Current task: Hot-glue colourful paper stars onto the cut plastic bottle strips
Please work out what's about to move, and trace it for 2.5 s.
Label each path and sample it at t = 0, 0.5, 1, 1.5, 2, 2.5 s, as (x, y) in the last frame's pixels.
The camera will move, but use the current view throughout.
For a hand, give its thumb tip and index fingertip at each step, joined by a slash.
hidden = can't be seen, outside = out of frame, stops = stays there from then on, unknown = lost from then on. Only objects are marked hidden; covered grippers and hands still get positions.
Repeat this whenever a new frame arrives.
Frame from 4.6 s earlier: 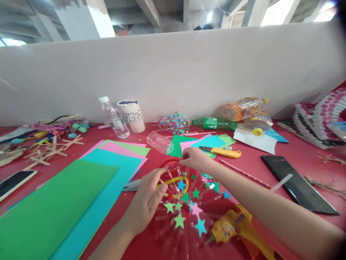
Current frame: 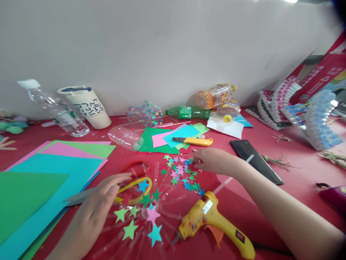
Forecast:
left hand: (118, 186)/(130, 178) (117, 187)/(131, 179) (116, 187)/(129, 177) (118, 185)/(131, 179) (116, 186)/(129, 181) (67, 192)/(98, 173)
right hand: (196, 168)/(195, 162) (199, 166)/(198, 161) (202, 165)/(200, 159) (204, 170)/(204, 163) (202, 170)/(203, 164) (198, 164)/(193, 165)

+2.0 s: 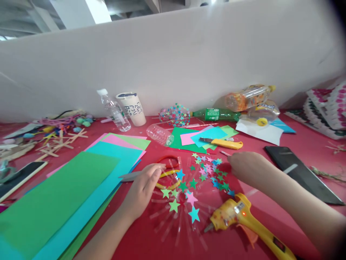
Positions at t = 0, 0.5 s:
left hand: (158, 170)/(164, 168) (139, 163)/(151, 156)
right hand: (230, 171)/(231, 165) (235, 158)/(228, 160)

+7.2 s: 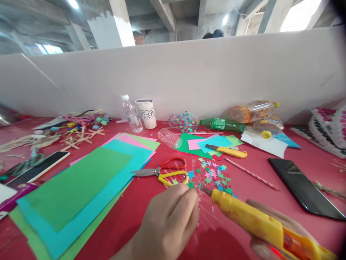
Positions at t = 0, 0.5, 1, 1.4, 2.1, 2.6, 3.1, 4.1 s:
clear plastic bottle cut into strips with stars: (194, 201) (194, 201) (194, 201) (194, 201) (184, 194) (188, 194) (192, 197) (199, 203)
yellow hot glue gun: hidden hidden (261, 233) (240, 224) stops
pink paper star: hidden (171, 164) (183, 181) (191, 185) (188, 179) (192, 187) (197, 191) (202, 191)
left hand: (188, 201)/(198, 199) (168, 164)/(170, 176) (184, 178)/(182, 192) (190, 182)/(186, 198) (171, 176)/(180, 172) (178, 185)/(177, 179) (184, 182)/(185, 183) (191, 196)/(195, 200)

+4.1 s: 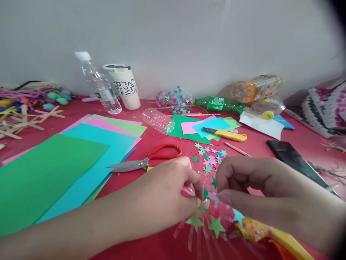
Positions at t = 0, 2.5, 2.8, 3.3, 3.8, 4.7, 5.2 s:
pink paper star: (214, 196) (206, 208) (206, 205) (207, 206) (206, 205) (203, 208) (204, 203)
left hand: (194, 200)/(200, 206) (194, 205)/(202, 213) (197, 206)/(203, 214) (197, 204)/(199, 211) (201, 203)/(200, 209) (197, 197)/(198, 205) (196, 183)/(200, 181)

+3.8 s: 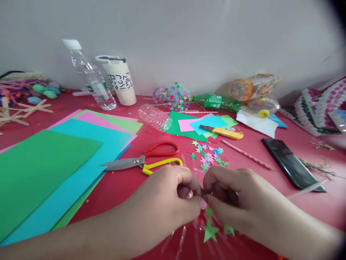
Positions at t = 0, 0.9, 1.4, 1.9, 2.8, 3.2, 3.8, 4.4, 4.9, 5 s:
clear plastic bottle cut into strips with stars: (204, 209) (204, 213) (206, 212) (205, 212) (213, 207) (251, 196) (286, 140) (267, 128) hidden hidden
pink paper star: (203, 203) (200, 206) (201, 202) (204, 206) (226, 174) (297, 152) (297, 108) (296, 72) hidden hidden
left hand: (198, 202)/(197, 207) (194, 196)/(196, 203) (194, 181)/(198, 179) (179, 172)/(168, 190) (186, 222)/(193, 197) (205, 172)/(200, 155) (254, 141)/(245, 141) (236, 120)/(232, 106) (229, 124)/(217, 123) (231, 129)/(215, 131)
right hand: (212, 200)/(210, 203) (212, 199)/(210, 203) (212, 193)/(209, 202) (236, 186)/(228, 186) (225, 176)/(214, 171) (274, 149)/(262, 139) unknown

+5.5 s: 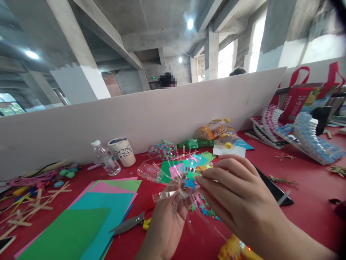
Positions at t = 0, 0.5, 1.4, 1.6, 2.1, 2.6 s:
right hand: (205, 180)/(204, 196) (209, 191)/(204, 201) (208, 194)/(203, 197) (209, 198)/(203, 207) (222, 211)/(204, 201) (219, 206)/(200, 193)

